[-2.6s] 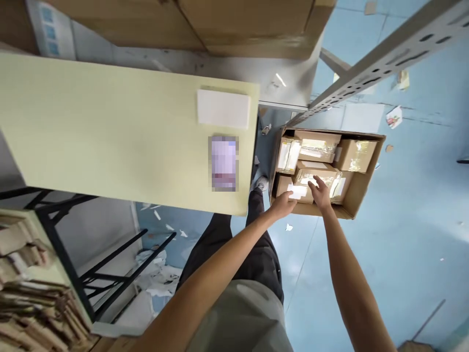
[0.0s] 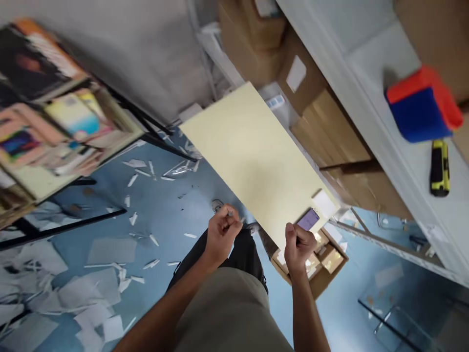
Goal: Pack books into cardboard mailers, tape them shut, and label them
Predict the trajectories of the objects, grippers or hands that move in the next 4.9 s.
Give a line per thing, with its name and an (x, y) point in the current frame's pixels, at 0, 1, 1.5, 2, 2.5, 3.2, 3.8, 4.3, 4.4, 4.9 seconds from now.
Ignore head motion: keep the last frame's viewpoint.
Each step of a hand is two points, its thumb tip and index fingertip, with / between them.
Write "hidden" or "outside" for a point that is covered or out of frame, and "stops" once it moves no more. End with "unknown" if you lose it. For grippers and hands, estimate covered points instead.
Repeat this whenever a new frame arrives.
small yellow and blue children's book: (75, 115) (75, 115) (75, 115) (68, 124) (86, 127) (62, 107) (163, 105) (245, 128) (249, 128) (255, 131)
peach book with colorful picture: (20, 142) (20, 142) (20, 143) (48, 156) (45, 156) (28, 145) (2, 135) stops
left hand: (244, 220)/(234, 225) outside outside (24, 146)/outside (20, 150)/(10, 159) (10, 152)/outside (141, 101)/(164, 118) (236, 127)/(236, 134) (242, 130)/(242, 136) (238, 115)/(242, 119)
right hand: (289, 222)/(299, 249) outside outside/(16, 62) (82, 121)/(91, 117) (95, 126)/(103, 118) (51, 105)/(99, 118) (165, 112)/(187, 126) (257, 142)/(260, 140) (254, 139)/(253, 137) (262, 132)/(253, 143)

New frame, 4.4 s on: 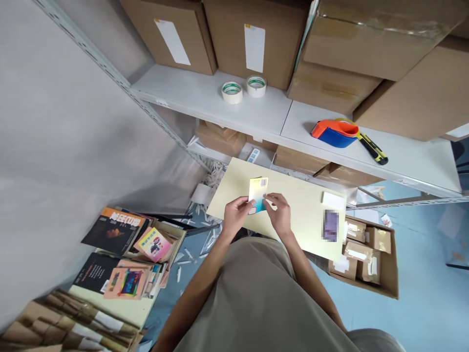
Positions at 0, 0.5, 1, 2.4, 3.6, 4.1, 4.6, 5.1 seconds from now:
small yellow and blue children's book: (257, 196) (262, 196) (253, 193) (263, 193) (260, 200) (259, 195) (248, 198) (240, 178)
left hand: (256, 201)/(255, 200) (250, 196)/(251, 193) (243, 193)/(244, 191) (252, 194)/(251, 188) (248, 198)/(249, 198) (252, 192)/(250, 202) (237, 193)/(240, 191) (223, 186)/(225, 179)
right hand: (264, 200)/(261, 197) (266, 197)/(263, 201) (265, 195)/(260, 190) (273, 195)/(267, 193) (271, 199)/(273, 183) (270, 196)/(272, 210) (254, 195)/(255, 192) (245, 178)/(248, 177)

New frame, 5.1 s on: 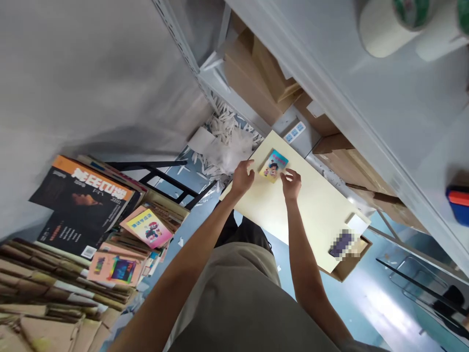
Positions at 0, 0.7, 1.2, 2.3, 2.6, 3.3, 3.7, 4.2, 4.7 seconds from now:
white foam wrapping sheet: (233, 152) (233, 152) (227, 150) (211, 154) (207, 151) (179, 128) (183, 109) (307, 207) (287, 202)
left hand: (250, 171)/(254, 161) (217, 167)/(219, 166) (224, 162)/(226, 162) (212, 157)/(214, 158) (211, 162)/(211, 161) (162, 162)/(169, 159) (159, 206)/(163, 198) (297, 250)/(302, 244) (301, 231)/(303, 232)
right hand: (282, 172)/(284, 170) (229, 146)/(228, 146) (232, 157)/(232, 158) (224, 152)/(230, 149) (217, 148)/(224, 144) (192, 139)/(204, 141) (232, 149)/(237, 145) (349, 235)/(336, 213) (355, 242)/(354, 230)

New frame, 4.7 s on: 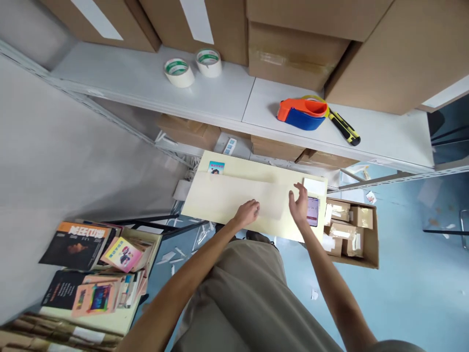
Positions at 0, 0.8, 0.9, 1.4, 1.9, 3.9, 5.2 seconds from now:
small yellow and blue children's book: (215, 171) (215, 171) (215, 171) (214, 172) (216, 164) (255, 190) (256, 194)
left hand: (255, 211)/(259, 212) (213, 203)/(209, 191) (213, 203)/(209, 192) (211, 172)/(208, 170) (213, 162)/(212, 164) (250, 194)/(249, 200) (261, 206)/(257, 201)
right hand: (290, 192)/(289, 185) (259, 209)/(256, 205) (246, 204)/(243, 203) (218, 184)/(216, 191) (218, 184)/(216, 193) (248, 206)/(248, 207) (260, 190)/(263, 193)

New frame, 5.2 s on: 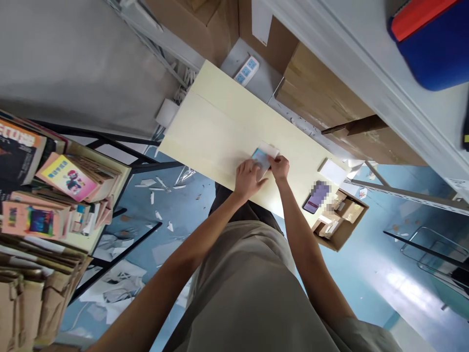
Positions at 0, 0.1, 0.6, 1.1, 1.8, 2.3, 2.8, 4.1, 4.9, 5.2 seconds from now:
small yellow and blue children's book: (262, 159) (260, 160) (256, 158) (242, 155) stops
white foam wrapping sheet: (253, 154) (253, 155) (252, 156) (242, 155) (241, 150) (239, 154) stops
yellow and black utility knife: outside outside outside outside outside outside (455, 97) (239, 143) (236, 141) (235, 148)
left hand: (263, 175)/(260, 168) (261, 179)/(262, 170) (254, 172)/(256, 166) (236, 167)/(238, 173) (248, 181)/(244, 175) (396, 159)/(406, 149) (380, 136)/(388, 130) (221, 144)/(236, 137) stops
right hand: (267, 155)/(270, 160) (267, 155)/(270, 160) (268, 161)/(257, 155) (256, 138)/(256, 141) (280, 150)/(277, 146) (456, 137)/(447, 125) (457, 106)/(462, 98) (234, 148)/(241, 142) (233, 148)/(236, 143) (232, 155)/(234, 151)

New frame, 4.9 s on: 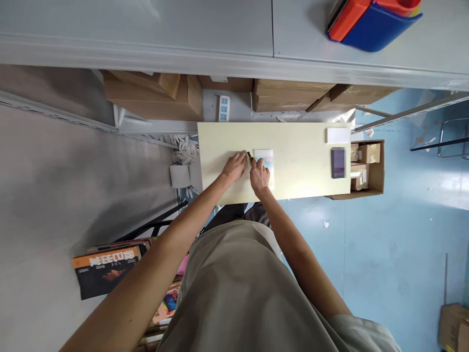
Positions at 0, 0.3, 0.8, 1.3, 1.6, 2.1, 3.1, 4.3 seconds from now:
small yellow and blue children's book: (265, 167) (265, 167) (265, 167) (265, 167) (265, 167) (265, 167) (264, 167) (288, 156)
white foam wrapping sheet: (260, 167) (260, 167) (260, 167) (260, 167) (260, 167) (260, 167) (264, 169) (287, 156)
yellow and black utility knife: (251, 160) (253, 166) (257, 197) (273, 192) (321, 156) (429, 26) (430, 33) (430, 33)
left hand: (244, 169)/(249, 157) (243, 168)/(248, 158) (243, 168)/(249, 157) (242, 168)/(247, 159) (271, 162)/(272, 148) (434, 96)/outside (258, 178)/(257, 174) (278, 160)/(272, 164)
right hand: (255, 167)/(253, 161) (257, 173)/(255, 168) (262, 201)/(258, 199) (279, 198)/(275, 195) (320, 165)/(321, 155) (426, 43)/(423, 37) (277, 175)/(274, 171) (302, 160)/(290, 153)

